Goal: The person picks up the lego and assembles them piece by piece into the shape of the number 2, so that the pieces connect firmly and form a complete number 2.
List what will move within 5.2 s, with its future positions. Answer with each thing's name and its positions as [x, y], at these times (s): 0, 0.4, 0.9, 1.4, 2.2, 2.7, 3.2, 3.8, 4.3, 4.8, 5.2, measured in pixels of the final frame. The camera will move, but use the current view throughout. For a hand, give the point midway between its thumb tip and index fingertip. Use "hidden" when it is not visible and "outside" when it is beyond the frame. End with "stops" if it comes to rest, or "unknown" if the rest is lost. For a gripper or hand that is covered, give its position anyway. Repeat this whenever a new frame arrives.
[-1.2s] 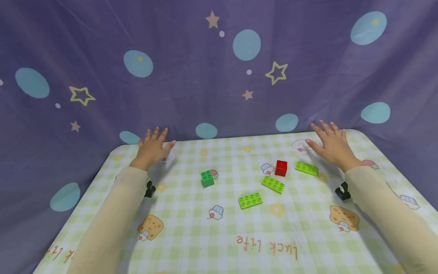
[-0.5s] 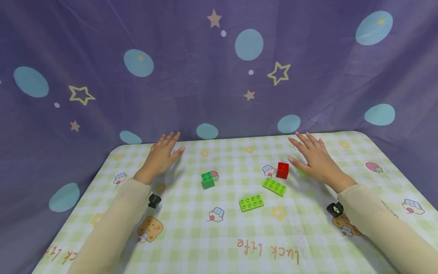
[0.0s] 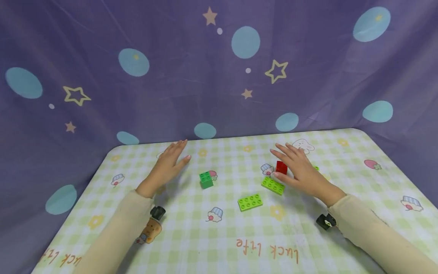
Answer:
dark green square brick: [206, 180] [206, 180] [206, 180] [206, 179] [206, 180] [208, 179] [222, 184] [238, 195] [239, 196] stops
left hand: [185, 147] [196, 154] [201, 168] [203, 174] [202, 179] [204, 177] [217, 183] [234, 195] [235, 195] [236, 195] [238, 197]
right hand: [267, 162] [252, 179] [246, 191] [247, 196] [249, 202] stops

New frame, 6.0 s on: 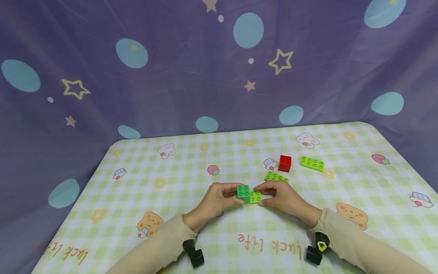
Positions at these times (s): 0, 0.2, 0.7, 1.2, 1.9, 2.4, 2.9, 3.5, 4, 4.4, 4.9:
lime green flat brick: [276, 177] [276, 177] [276, 177] [276, 177] [276, 177] [276, 177] [276, 177] [276, 179] [277, 180] [272, 183] [261, 185]
right hand: [250, 197] [251, 197] [251, 198] [251, 198] [251, 194] [263, 182] [270, 178] [271, 179] [271, 180] [266, 183] [256, 184]

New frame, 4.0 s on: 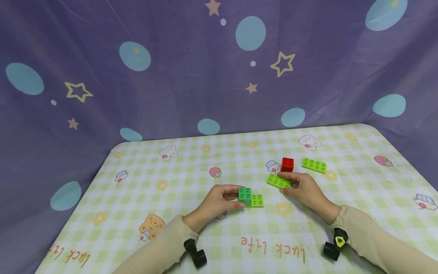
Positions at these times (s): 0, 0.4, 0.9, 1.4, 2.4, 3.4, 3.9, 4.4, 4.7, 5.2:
lime green flat brick: [279, 182] [274, 185] [263, 187] [257, 185] [250, 191] stops
right hand: [274, 182] [269, 185] [259, 186] [254, 184] [246, 190] [246, 191] [245, 191] [247, 190] [252, 191] [253, 190]

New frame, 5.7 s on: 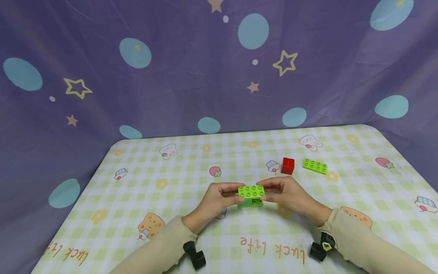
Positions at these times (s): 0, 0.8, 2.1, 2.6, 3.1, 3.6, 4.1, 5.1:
red square brick: [287, 166] [287, 166] [287, 166] [288, 166] [287, 167] [283, 168] [272, 175] [260, 185]
right hand: [253, 192] [253, 192] [283, 160] [284, 162] [283, 164] [278, 165] [267, 172] [254, 181]

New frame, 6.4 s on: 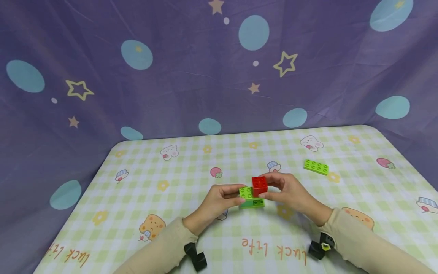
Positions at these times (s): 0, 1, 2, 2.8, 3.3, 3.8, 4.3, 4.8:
right hand: [252, 188] [252, 189] [253, 189] [261, 186] [307, 163] [317, 162] [313, 166] [311, 168]

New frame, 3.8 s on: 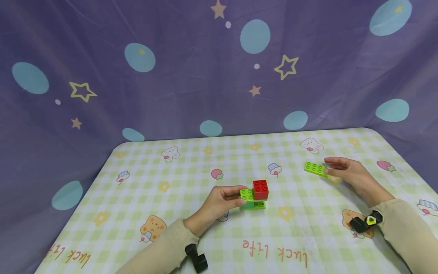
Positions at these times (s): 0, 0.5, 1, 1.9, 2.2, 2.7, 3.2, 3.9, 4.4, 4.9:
lime green flat brick: [315, 169] [316, 168] [316, 169] [270, 169] [260, 175] [254, 183] stops
right hand: [318, 164] [313, 168] [312, 170] [270, 171] [261, 176] [255, 184] stops

